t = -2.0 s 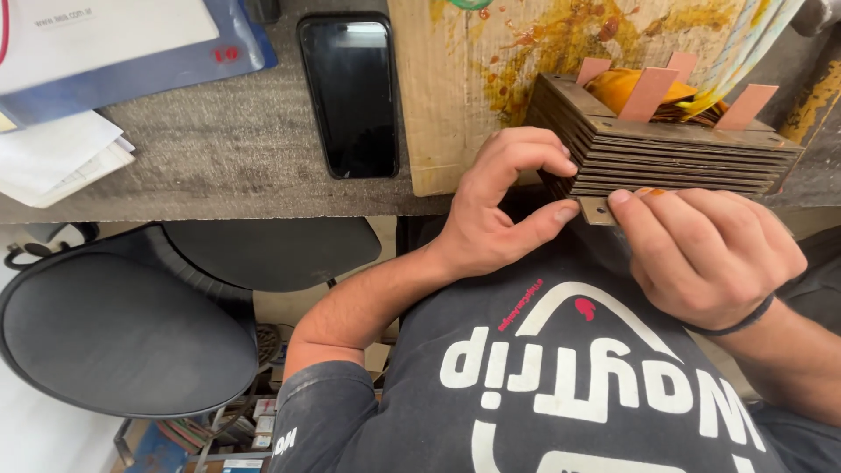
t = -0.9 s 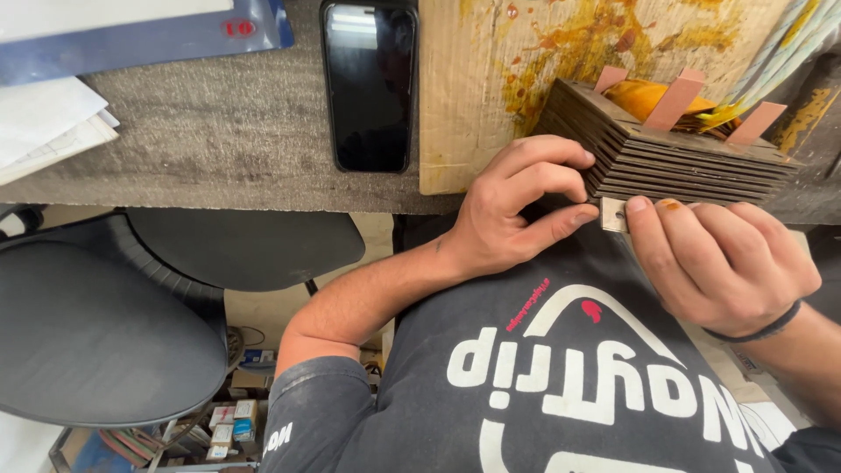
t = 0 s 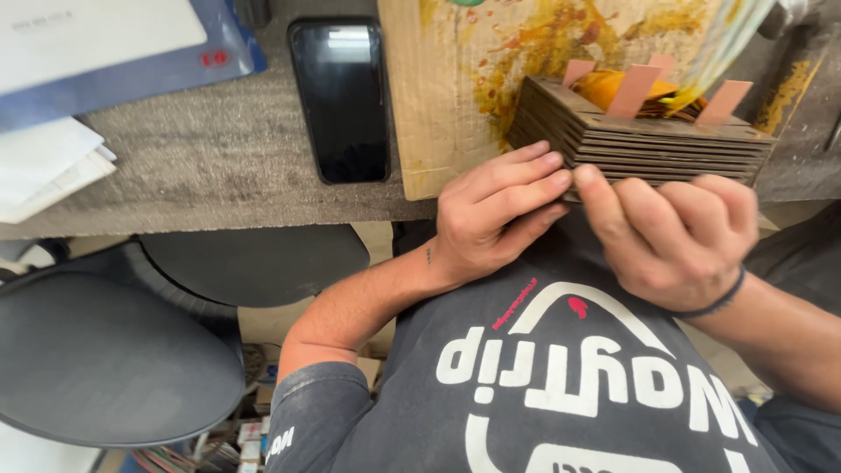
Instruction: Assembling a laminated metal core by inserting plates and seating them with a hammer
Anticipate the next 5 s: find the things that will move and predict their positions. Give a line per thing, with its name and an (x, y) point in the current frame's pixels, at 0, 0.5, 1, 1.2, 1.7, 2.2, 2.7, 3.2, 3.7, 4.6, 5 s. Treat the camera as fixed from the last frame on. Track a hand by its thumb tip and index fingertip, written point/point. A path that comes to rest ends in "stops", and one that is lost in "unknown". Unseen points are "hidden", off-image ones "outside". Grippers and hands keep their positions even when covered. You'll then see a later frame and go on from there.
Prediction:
laminated transformer core with coil and wires: (647, 139) (647, 139) (647, 139) (647, 139) (647, 139) (638, 155) (643, 159) (654, 172) (654, 172) (665, 173) (693, 171)
ball-peen hammer with yellow handle: (788, 87) (788, 87) (788, 87) (788, 87) (783, 74) (720, 266) (689, 236) (675, 256) (779, 314) (660, 231) (758, 227)
thin metal lamination plate: (650, 196) (628, 196) (626, 191) (629, 189) (629, 189) (629, 189) hidden hidden hidden hidden hidden
left hand: (562, 206)/(563, 180) (577, 212)/(596, 190) (586, 201)/(610, 189) (592, 202)/(614, 190) (631, 180)/(644, 90) (614, 195)/(606, 95) (614, 193)/(607, 109) (551, 187)/(599, 119) (558, 179)/(599, 119) (576, 165)/(601, 121) (595, 141)/(611, 101)
right hand: (599, 202)/(581, 169) (680, 223)/(691, 153) (647, 237)/(681, 140) (670, 264)/(719, 145) (753, 97)/(788, 93) (685, 276)/(728, 236) (682, 263)/(698, 226) (668, 287)/(676, 239) (734, 314)/(737, 328) (660, 254)/(664, 221) (793, 241)/(718, 238)

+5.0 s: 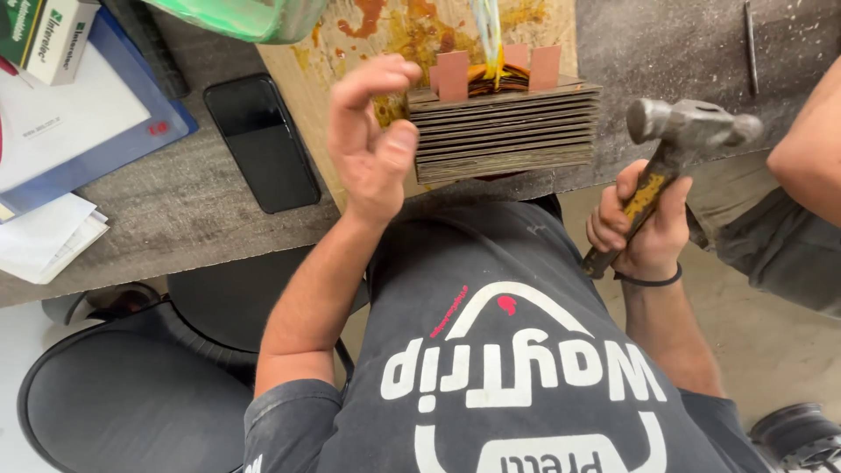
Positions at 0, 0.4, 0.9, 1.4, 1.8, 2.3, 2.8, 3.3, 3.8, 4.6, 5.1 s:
ball-peen hammer with yellow handle: (656, 177) (625, 190) (627, 197) (612, 191) (620, 100) (636, 105) stops
left hand: (408, 120)/(400, 83) (432, 85)/(454, 72) (435, 85)/(465, 81) (434, 82)/(470, 84) (451, 125)/(420, 52) (462, 150)/(399, 68) (461, 157)/(406, 63) outside outside (439, 172)/(425, 166) (410, 177)/(417, 166)
right hand: (684, 182)/(624, 196) (651, 196)/(597, 212) (651, 202)/(597, 212) (633, 195)/(583, 201) (605, 121)/(641, 93) (559, 135)/(576, 37) (570, 134)/(583, 45) (580, 142)/(585, 120) (570, 143)/(569, 127) (572, 152)/(573, 136) (579, 147)/(578, 140)

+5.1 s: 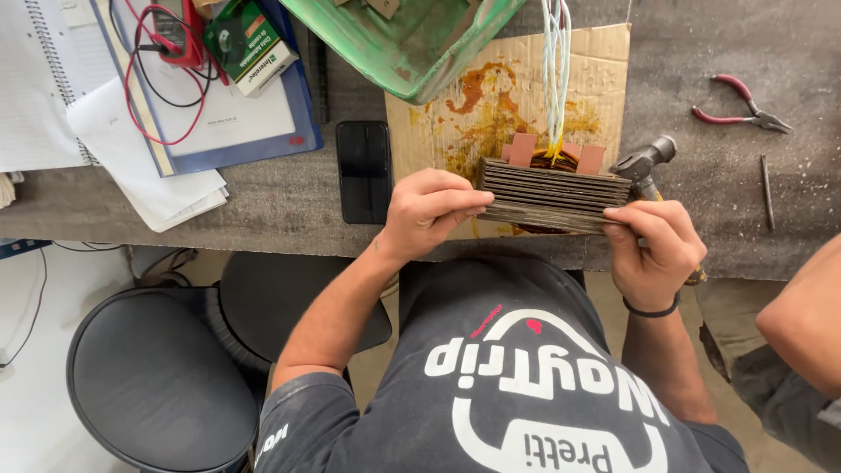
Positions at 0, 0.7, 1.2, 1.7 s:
left hand: (480, 206)/(488, 198) (511, 223)/(520, 203) (490, 240)/(476, 192) (392, 159)/(395, 141)
right hand: (611, 217)/(612, 212) (619, 206)/(631, 187) (613, 240)/(623, 222) (633, 231)/(625, 221)

